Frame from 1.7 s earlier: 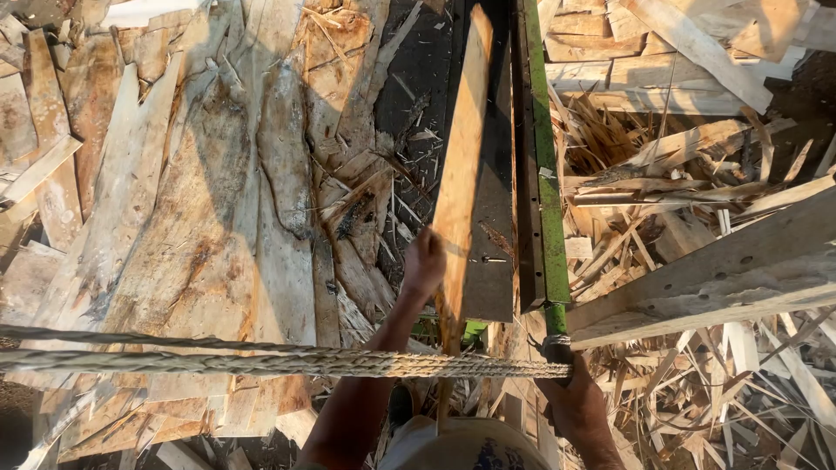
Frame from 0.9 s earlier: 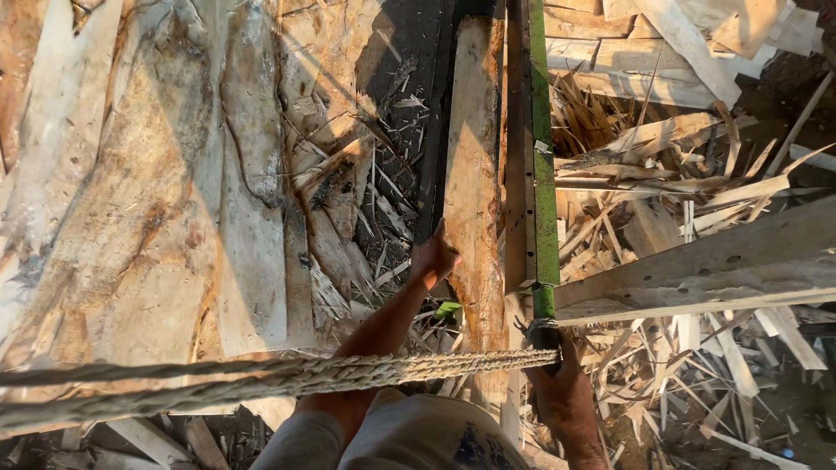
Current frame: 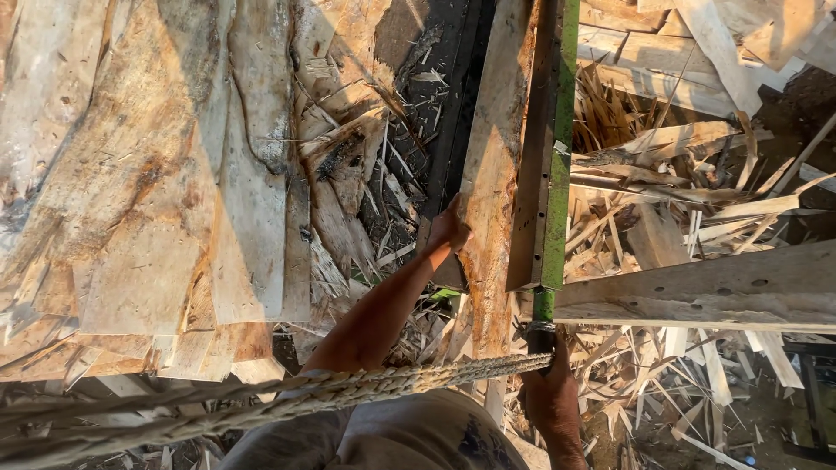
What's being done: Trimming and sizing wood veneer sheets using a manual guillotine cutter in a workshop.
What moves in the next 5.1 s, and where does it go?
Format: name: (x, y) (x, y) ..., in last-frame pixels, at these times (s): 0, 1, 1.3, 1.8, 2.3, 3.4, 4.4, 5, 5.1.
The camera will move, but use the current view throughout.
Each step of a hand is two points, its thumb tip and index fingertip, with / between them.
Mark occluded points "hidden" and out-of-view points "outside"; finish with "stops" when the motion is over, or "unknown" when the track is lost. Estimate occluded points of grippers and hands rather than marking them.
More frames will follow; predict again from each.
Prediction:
green guillotine blade lever: (554, 163) (573, 143) (542, 174) (569, 148) (576, 155) (561, 173) (542, 181) (513, 178) (503, 175)
long narrow veneer strip with orange edge: (494, 163) (498, 171) (502, 166) (488, 143) (454, 129) (307, 184) (319, 181) (288, 203) (281, 220)
left hand: (468, 233)/(457, 192) (470, 223)/(461, 184) (471, 229)/(464, 188) (458, 206)/(465, 216) (457, 193)/(456, 188) (420, 221)/(415, 216) (424, 213)/(425, 212) (396, 243)/(393, 242) (378, 260)/(374, 254)
right hand: (528, 370)/(555, 329) (539, 354)/(564, 331) (491, 349)/(520, 332) (515, 358)/(535, 346) (513, 357)/(537, 346) (529, 365)/(552, 344) (507, 357)/(526, 341) (509, 356)/(513, 338) (515, 367)/(513, 342)

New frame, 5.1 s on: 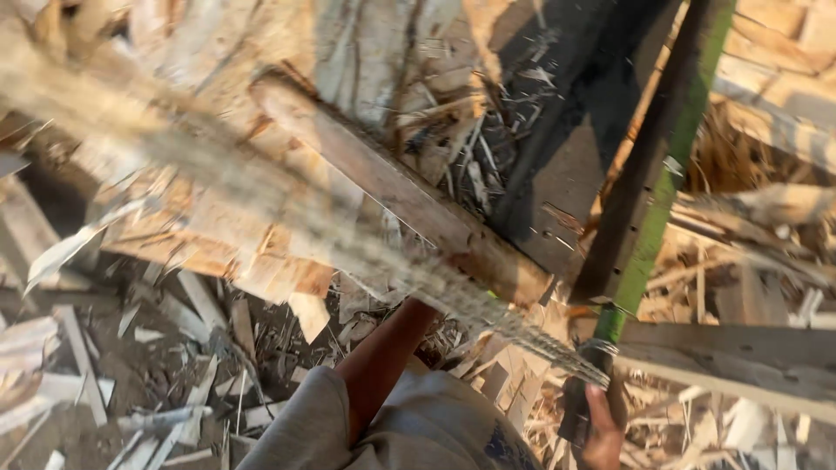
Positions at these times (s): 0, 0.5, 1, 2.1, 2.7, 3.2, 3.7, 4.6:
green guillotine blade lever: (657, 183) (689, 180) stops
long narrow veneer strip with orange edge: (392, 189) (398, 224) (353, 161) (391, 171) (419, 193) (332, 156) (230, 175) outside
left hand: (465, 250)/(462, 244) (445, 303)/(452, 300) (382, 313)/(387, 310) (362, 364)/(368, 359) (372, 362)/(371, 358) (376, 296)/(374, 299) (342, 286)/(349, 284) (221, 249)/(222, 237)
right hand: (586, 385)/(586, 364) (519, 369)/(526, 349) (439, 354)/(443, 332) (469, 50)/outside (502, 101)/(509, 110) (457, 335)/(465, 322) unknown

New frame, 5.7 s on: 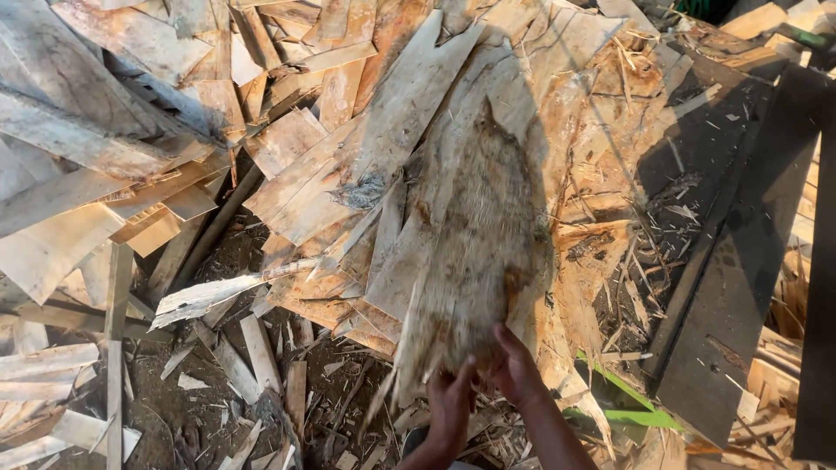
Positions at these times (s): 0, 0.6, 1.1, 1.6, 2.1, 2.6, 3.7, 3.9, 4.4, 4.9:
green guillotine blade lever: (823, 313) (823, 313) (823, 313) outside (826, 379) (755, 365) (814, 357) (814, 359) (835, 368) (800, 367)
wide weathered veneer sheet with jagged ends: (470, 248) (616, 255) (727, 352) (737, 340) (734, 335) (725, 331) (713, 323) (758, 294) (712, 344) (718, 331)
left hand: (471, 359)/(475, 372) (492, 404)/(512, 421) (629, 432)/(628, 434) (659, 399)/(651, 402) (662, 391)/(658, 385) (661, 382)/(654, 381) (703, 400)/(696, 368) (712, 357)/(710, 342) (649, 368)/(649, 344) (663, 364)/(664, 333)
right hand: (500, 325)/(483, 315) (594, 380)/(598, 363) outside outside outside outside outside outside outside outside

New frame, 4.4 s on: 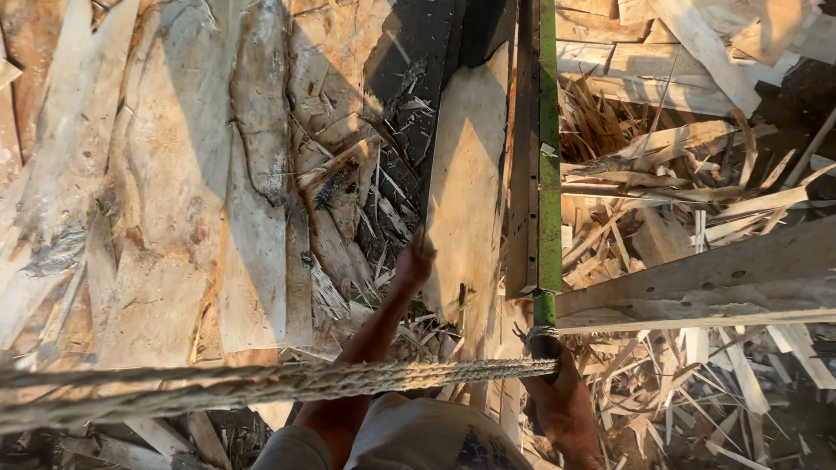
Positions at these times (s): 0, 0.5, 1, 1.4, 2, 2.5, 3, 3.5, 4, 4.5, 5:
green guillotine blade lever: (545, 170) (532, 177) (539, 168) (537, 167) (519, 200) (524, 190) (531, 181) (534, 169) (516, 200) (521, 189) (522, 181)
wide weathered veneer sheet with jagged ends: (468, 196) (471, 178) (472, 173) (474, 175) (475, 174) (456, 168) (366, 197) (356, 209) (356, 208) (416, 192) (367, 241)
left hand: (428, 248)/(423, 225) (442, 236)/(434, 206) (439, 227)/(431, 201) (440, 228)/(434, 204) (443, 230)/(435, 202) (438, 216)/(432, 214) (400, 227)/(395, 227) (415, 235)/(408, 235) (419, 231)/(415, 233) (384, 254)/(385, 248) (345, 257)/(345, 267)
right hand: (522, 364)/(539, 346) (526, 375)/(539, 343) (532, 377)/(549, 343) (534, 373)/(551, 342) (498, 366)/(514, 356) (509, 378)/(525, 364) (518, 375)/(537, 355) (540, 378)/(544, 347) (504, 374)/(513, 351) (505, 377)/(522, 365) (510, 374)/(529, 355)

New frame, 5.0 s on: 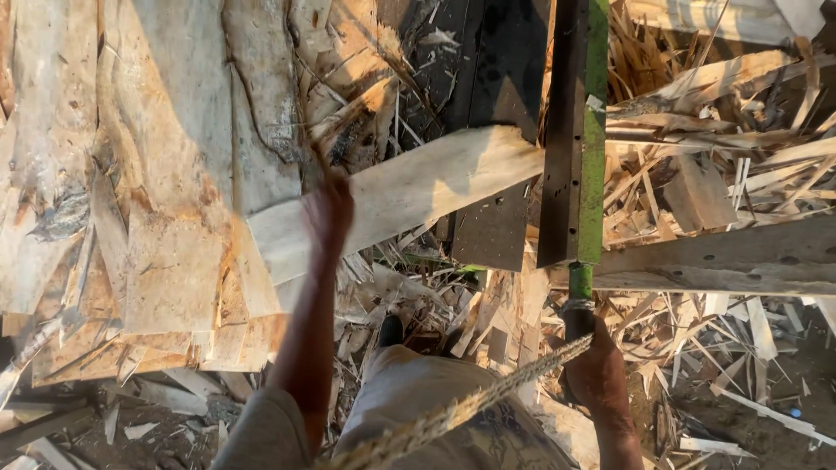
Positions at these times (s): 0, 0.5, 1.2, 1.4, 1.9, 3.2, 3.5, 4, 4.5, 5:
green guillotine blade lever: (585, 131) (579, 139) (581, 139) (616, 104) (563, 138) (553, 132) (523, 106) stops
wide weathered veneer sheet with jagged ends: (398, 196) (385, 191) (397, 152) (403, 155) (393, 157) (400, 195) (324, 212) outside outside outside
left hand: (376, 213)/(375, 224) (382, 213)/(381, 212) (390, 176)/(378, 170) (389, 181)/(379, 177) (383, 172)/(374, 173) (386, 320)/(380, 296) (374, 310)/(370, 297) outside (168, 380)/(161, 363) (147, 352)/(106, 355)
right hand: (554, 334)/(573, 316) (559, 338)/(575, 322) (573, 340)/(579, 310) (617, 345)/(623, 302) (546, 325)/(552, 308) (564, 342)/(542, 316) (449, 335)/(443, 320) (12, 328)/outside (259, 364)/(257, 344) (249, 339)/(255, 308)

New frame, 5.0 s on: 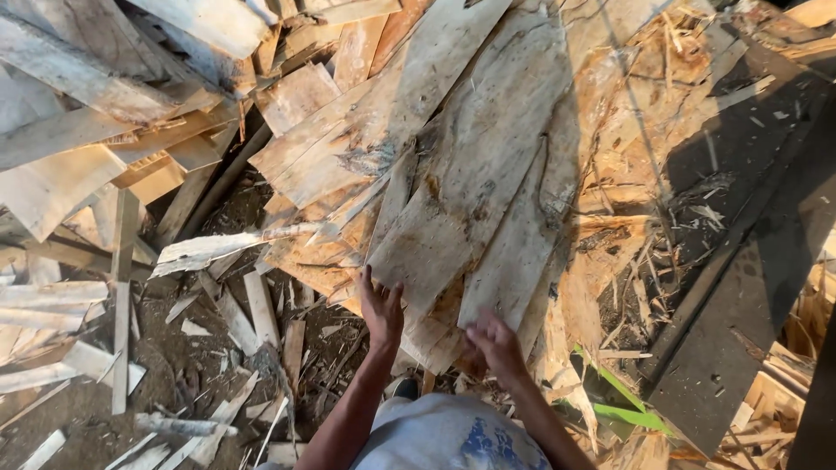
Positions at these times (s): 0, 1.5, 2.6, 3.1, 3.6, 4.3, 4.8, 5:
pale veneer piece with curved notch: (509, 268) (489, 327) (509, 325) (530, 347) (569, 364) (588, 398) (592, 403) (606, 420)
left hand: (403, 282)/(368, 261) (438, 347)/(435, 332) (489, 303)/(527, 333) (501, 323)/(535, 341) (503, 336)/(508, 334) (549, 317)/(552, 284) stops
right hand: (472, 327)/(478, 307) (534, 297)/(542, 285) (539, 290)/(564, 277) (575, 339)/(601, 344) (597, 405)/(615, 384) (629, 446)/(635, 432) (634, 452)/(641, 438) (637, 459)/(646, 451)

